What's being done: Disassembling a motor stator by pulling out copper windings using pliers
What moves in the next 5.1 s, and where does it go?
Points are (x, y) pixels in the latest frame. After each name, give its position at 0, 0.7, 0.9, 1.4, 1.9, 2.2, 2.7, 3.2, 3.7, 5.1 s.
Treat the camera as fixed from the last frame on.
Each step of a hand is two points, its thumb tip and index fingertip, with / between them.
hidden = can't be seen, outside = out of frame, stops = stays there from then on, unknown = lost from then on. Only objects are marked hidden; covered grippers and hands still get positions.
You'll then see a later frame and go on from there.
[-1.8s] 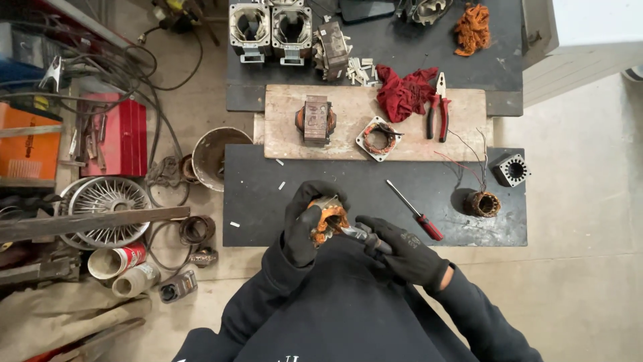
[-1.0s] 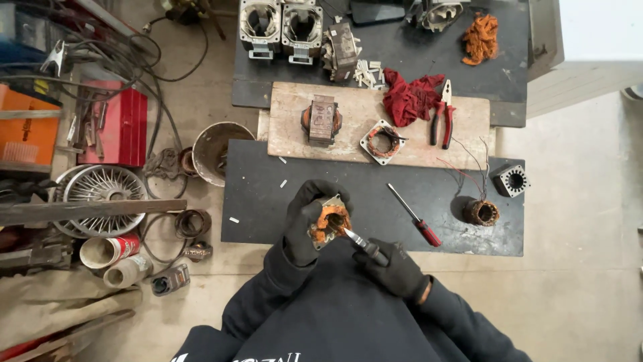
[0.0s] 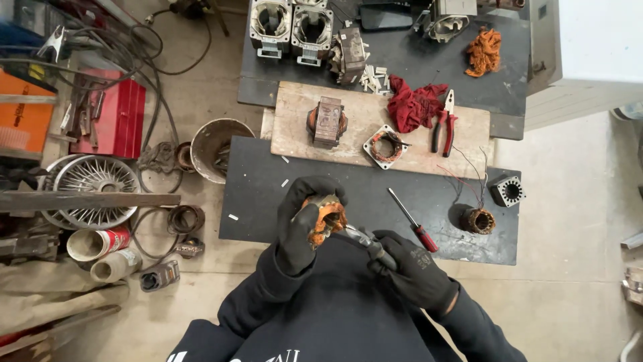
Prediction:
square stator with orange copper windings: (325, 218) (334, 221) (337, 223) (321, 203) (313, 214) (313, 214) (313, 214) (313, 214) (318, 208) (323, 200)
black-handled cutting pliers: (371, 245) (375, 248) (373, 248) (349, 223) hidden hidden hidden hidden (345, 221) (371, 209)
left hand: (314, 206)/(333, 192) (335, 214)/(352, 198) (337, 214)/(356, 199) (313, 184)/(320, 184) (376, 209)/(360, 218) (364, 218)/(355, 213) (368, 218)/(361, 215) (363, 217)/(357, 216) (331, 212)/(316, 197) (336, 206)/(323, 207)
right hand: (371, 262)/(372, 255) (379, 264)/(374, 261) (362, 259)/(377, 269) (351, 236)/(356, 225) (351, 233)/(358, 218) (351, 233)/(358, 220) (353, 229)/(358, 217) (352, 225)/(358, 215) (347, 232)/(352, 217) (364, 222)/(381, 209)

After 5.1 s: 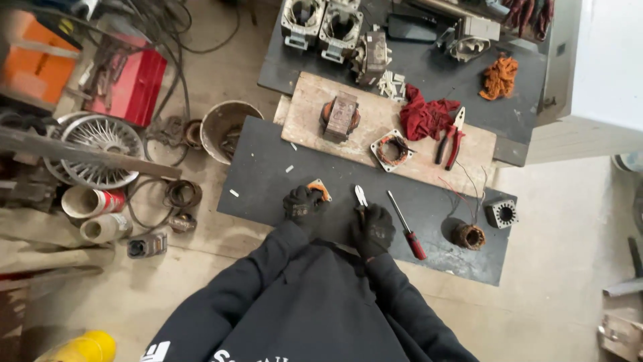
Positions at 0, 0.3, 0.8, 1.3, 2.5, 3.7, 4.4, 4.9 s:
square stator with orange copper windings: (318, 192) (313, 192) (317, 194) (316, 195) (326, 209) (344, 217) stops
left hand: (329, 199)/(316, 197) (324, 207)/(319, 199) (321, 204)/(316, 195) (330, 205)/(321, 197) (335, 227)/(322, 189) (343, 223)/(367, 181) (345, 189)/(374, 186) (349, 193)/(374, 201)
right hand: (353, 217)/(373, 208) (322, 210)/(315, 186) (321, 210)/(320, 185) (321, 210)/(320, 186) (339, 226)/(337, 192) (371, 239)/(362, 232) (357, 228)/(353, 233) (352, 230)/(341, 225)

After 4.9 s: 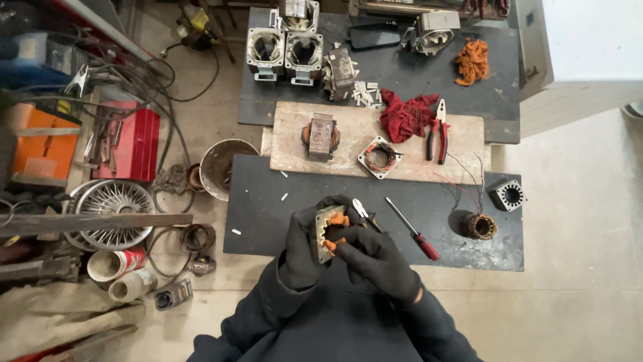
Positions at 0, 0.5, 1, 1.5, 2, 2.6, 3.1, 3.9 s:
square stator with orange copper windings: (331, 233) (336, 234) (340, 244) (336, 240) (338, 245) (337, 240) (338, 237) (331, 221)
left hand: (323, 212)/(350, 214) (315, 205)/(354, 200) (339, 227)/(352, 202) (330, 224)/(345, 210) (327, 215)/(348, 214) (326, 204)/(353, 219) (307, 195)/(334, 208) (318, 200)/(327, 190)
right hand: (337, 247)/(327, 243) (375, 231)/(377, 214) (350, 242)/(342, 218) (362, 215)/(353, 202) (367, 225)/(348, 222) (363, 217)/(360, 202) (347, 228)/(351, 216) (373, 229)/(362, 201)

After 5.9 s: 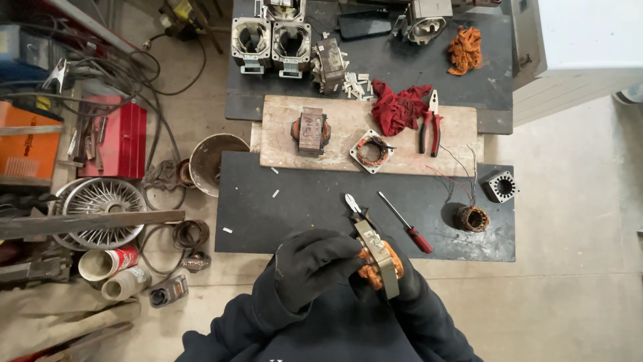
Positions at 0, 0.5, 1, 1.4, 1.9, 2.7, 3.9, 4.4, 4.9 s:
square stator with orange copper windings: (378, 260) (382, 258) (367, 258) (373, 235) (374, 227) (298, 208) (286, 225) (292, 236) (282, 239)
black-handled cutting pliers: (358, 211) (358, 211) (358, 211) (358, 211) (358, 211) (358, 211) hidden hidden (316, 300)
left hand: (358, 262)/(353, 250) (360, 274)/(362, 257) (350, 260)/(337, 268) (345, 242)/(359, 231) (352, 246)/(357, 227) (262, 190)/(302, 187) (258, 205)/(292, 197) (268, 237)/(295, 212) (257, 238)/(283, 219)
right hand: (369, 268)/(370, 264) (368, 263)/(381, 262) (359, 249)/(354, 252) (373, 229)/(365, 250) (378, 219)/(360, 236) (364, 242)/(363, 242) unknown

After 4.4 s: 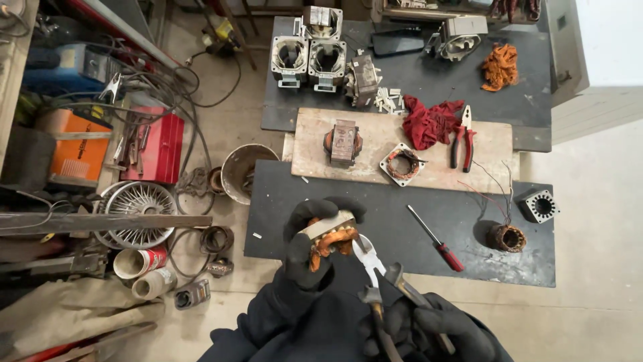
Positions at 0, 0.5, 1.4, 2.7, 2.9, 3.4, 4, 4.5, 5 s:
square stator with orange copper windings: (331, 236) (319, 239) (315, 233) (349, 231) (352, 228) (344, 235) (343, 238) (346, 239) (328, 233)
black-handled cutting pliers: hidden (365, 290) (355, 278) (367, 262) (364, 259) (361, 268) (358, 272) (370, 272) (368, 270)
left hand: (308, 235)/(333, 213) (297, 236)/(321, 220) (293, 243)/(316, 201) (336, 212)/(368, 215) (341, 208)/(364, 209) (329, 213)/(360, 217) (327, 217)/(359, 220) (333, 220)/(362, 223) (309, 217)/(346, 214)

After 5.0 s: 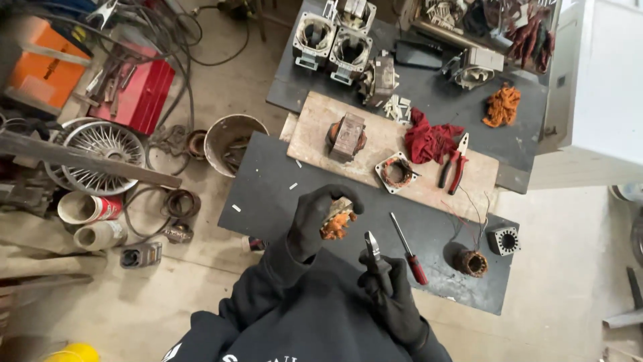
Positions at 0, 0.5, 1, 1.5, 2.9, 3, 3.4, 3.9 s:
square stator with orange copper windings: (338, 218) (349, 231) (352, 229) (320, 206) (348, 232) (345, 230) (319, 214) (338, 224)
black-handled cutting pliers: (378, 261) (368, 269) (368, 270) (369, 275) (366, 273) (365, 274) (364, 274) (365, 265)
left hand: (325, 197)/(357, 204) (346, 210)/(368, 217) (351, 216)/(369, 218) (304, 189)/(336, 189) (343, 220)/(362, 219) (342, 218)/(359, 219) (306, 197)/(338, 201) (331, 206)/(356, 213)
right hand: (374, 285)/(377, 271) (362, 293)/(351, 276) (362, 288)/(359, 293) (363, 297)/(353, 281) (354, 293)/(351, 288) (354, 295)/(353, 289) (364, 294)/(357, 270) (366, 283)/(361, 287)

